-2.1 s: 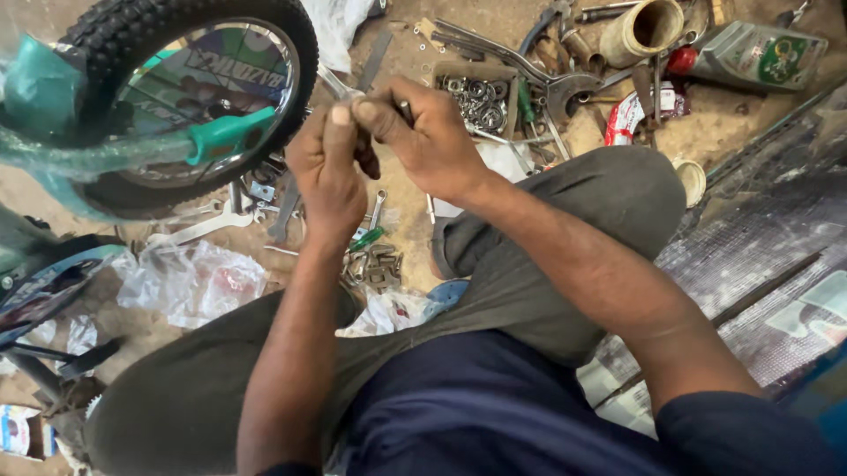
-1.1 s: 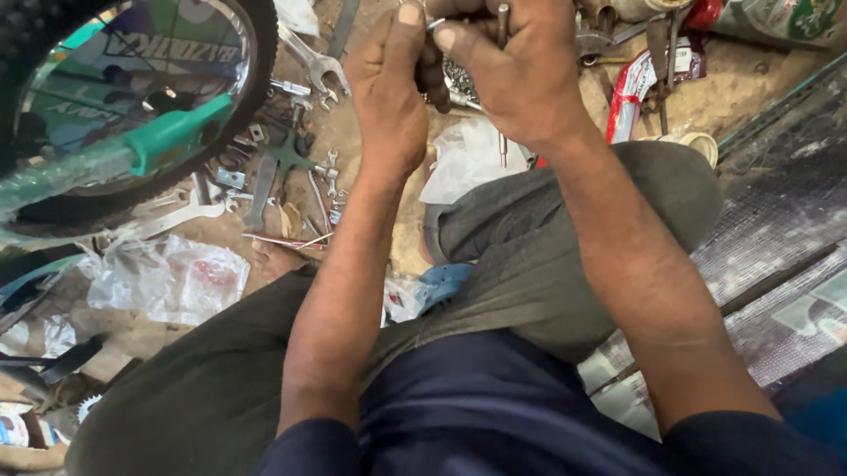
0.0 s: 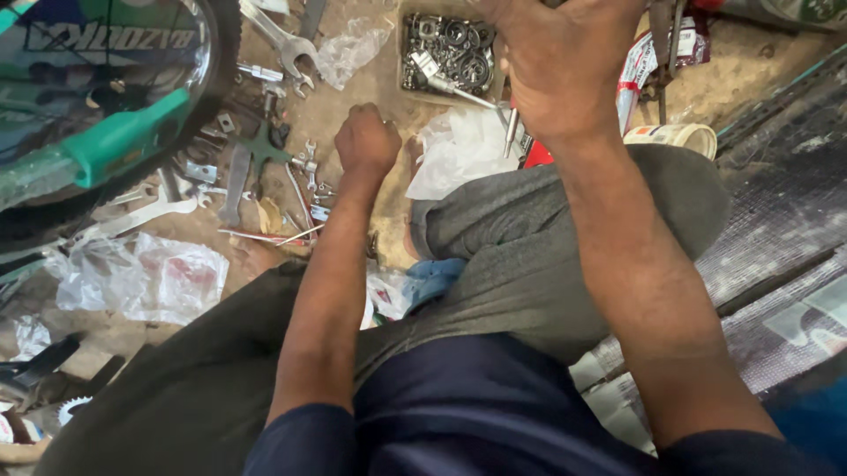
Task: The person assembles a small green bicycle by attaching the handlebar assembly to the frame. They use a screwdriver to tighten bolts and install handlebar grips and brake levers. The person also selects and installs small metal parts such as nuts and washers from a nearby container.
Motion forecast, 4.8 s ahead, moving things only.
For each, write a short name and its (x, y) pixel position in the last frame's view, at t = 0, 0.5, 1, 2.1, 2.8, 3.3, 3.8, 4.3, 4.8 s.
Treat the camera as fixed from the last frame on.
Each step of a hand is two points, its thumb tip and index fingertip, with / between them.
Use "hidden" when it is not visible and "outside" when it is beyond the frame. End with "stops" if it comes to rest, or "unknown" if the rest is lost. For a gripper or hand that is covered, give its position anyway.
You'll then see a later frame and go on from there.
small silver bolt: hidden hidden hidden hidden (398, 112) (420, 129) stops
left hand: (393, 118)/(379, 114) (453, 110)/(459, 92) (480, 102)/(470, 86) (393, 12)/(403, 12) (398, 118)/(404, 118) (422, 134)/(423, 120) (421, 139)/(420, 134) (421, 143)/(418, 143) (418, 144)/(416, 148)
right hand: outside outside/(501, 5) outside/(497, 10) unknown

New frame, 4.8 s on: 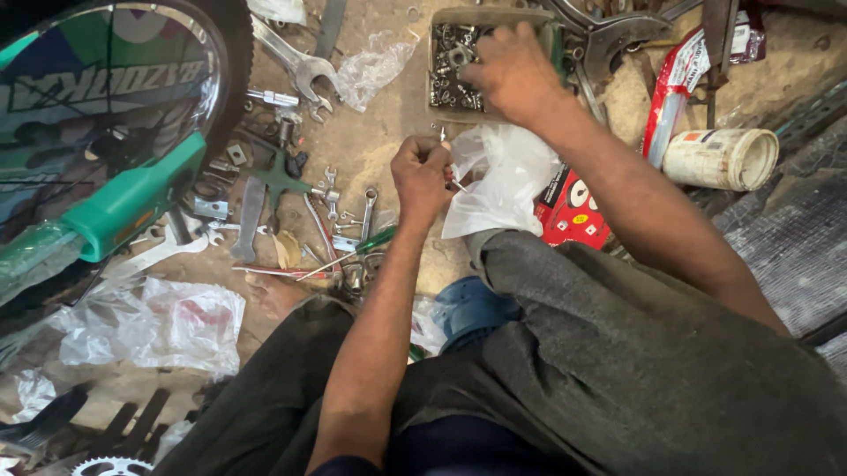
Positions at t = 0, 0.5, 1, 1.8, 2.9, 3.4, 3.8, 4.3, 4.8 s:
right hand: (483, 85)/(471, 80) (476, 91)/(467, 86) (464, 82)/(461, 73) (494, 76)/(491, 70) (459, 102)/(463, 90) (473, 65)/(460, 53) (496, 93)/(483, 85) (472, 69)/(472, 67) (475, 72)/(473, 67)

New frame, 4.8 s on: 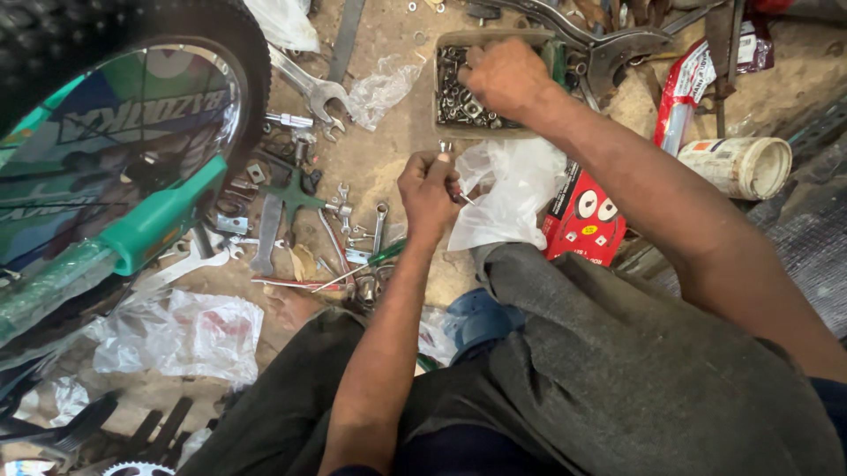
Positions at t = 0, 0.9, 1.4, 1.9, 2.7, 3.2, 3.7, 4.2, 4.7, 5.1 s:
small silver bolt: (445, 147) (384, 221) (311, 311) (291, 320) (286, 327) (261, 362) (267, 363) (280, 335) (284, 340) hidden
left hand: (445, 157)/(448, 162) (285, 274)/(305, 260) (278, 309)/(321, 288) (316, 319)/(304, 292) (271, 332)/(273, 296) (265, 363)/(259, 353) (278, 365)/(265, 367) (277, 355)/(265, 324) (276, 366)/(260, 363) (285, 324)/(293, 324)
right hand: (478, 84)/(475, 79) (333, 387)/(289, 396) (325, 327)/(308, 324) (314, 320)/(294, 306) (306, 341)/(279, 336) (284, 364)/(263, 361) (267, 365)/(282, 337) (272, 331)/(310, 310) (279, 312)/(323, 308) (280, 319)/(313, 311)

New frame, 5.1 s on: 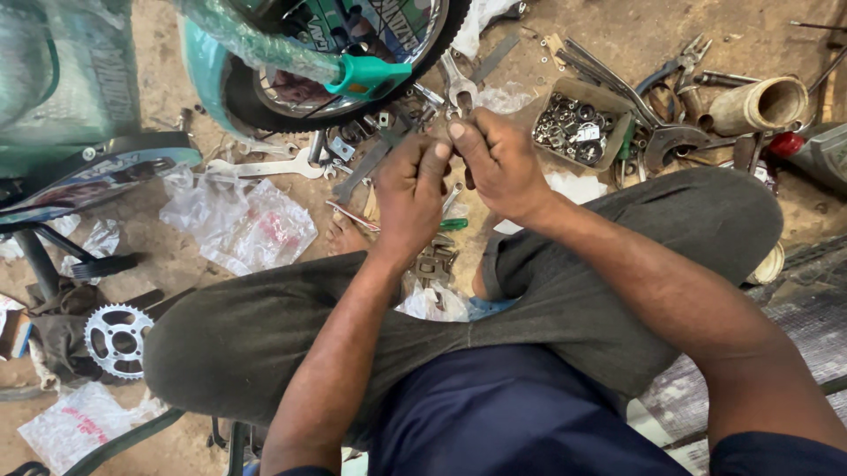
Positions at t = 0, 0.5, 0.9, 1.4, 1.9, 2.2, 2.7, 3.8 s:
small silver bolt: hidden hidden hidden hidden (442, 157) (452, 157) (454, 153) (450, 137)
left hand: (443, 144)/(441, 152) (439, 164)/(438, 157) (435, 171)/(431, 158) (441, 165)/(435, 163) (442, 161)/(439, 155) (449, 163)/(446, 158) (455, 165)/(451, 148) (441, 143)/(439, 157)
right hand: (456, 129)/(459, 149) (443, 151)/(456, 150) (438, 149)/(452, 152) (444, 144)/(453, 149) (453, 149)/(445, 121) (454, 141)/(445, 134) (458, 133)/(450, 135) (456, 143)/(450, 143)

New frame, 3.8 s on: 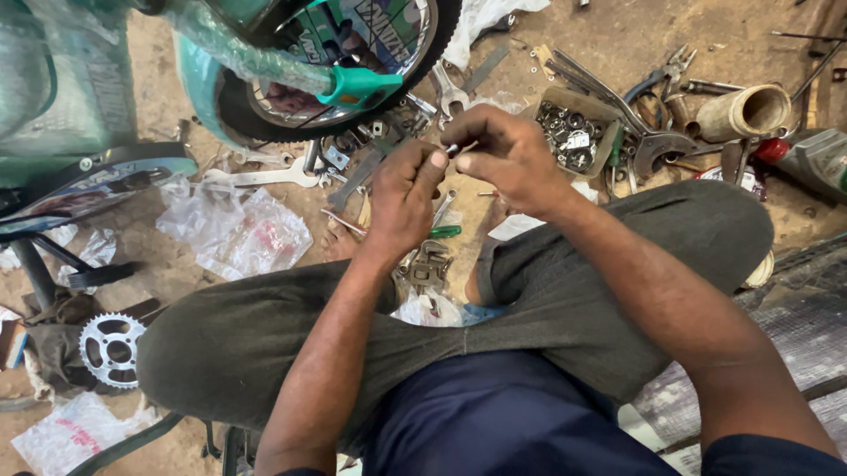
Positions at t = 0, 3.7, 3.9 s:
small green bicycle: (152, 74) outside outside
left hand: (443, 155)/(440, 169) outside outside
right hand: (457, 155)/(452, 155) outside outside

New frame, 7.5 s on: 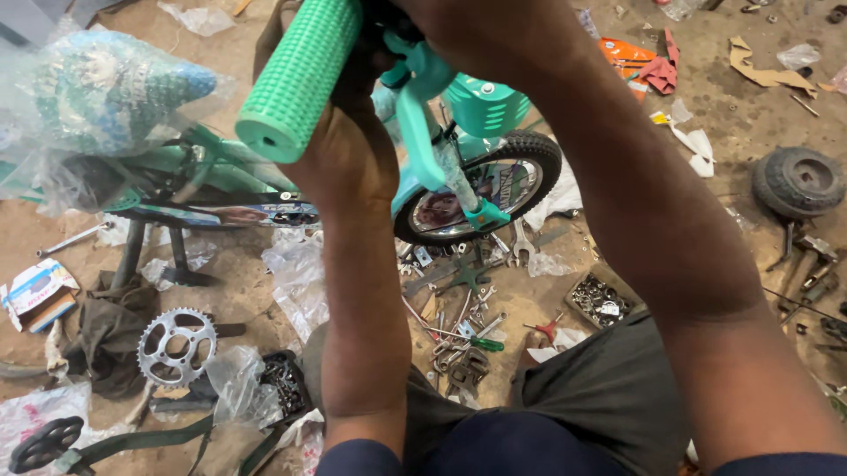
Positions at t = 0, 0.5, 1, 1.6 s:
left hand: (297, 47)/(304, 10) (296, 39)/(317, 13) (306, 21)/(339, 12) (314, 23)/(342, 11)

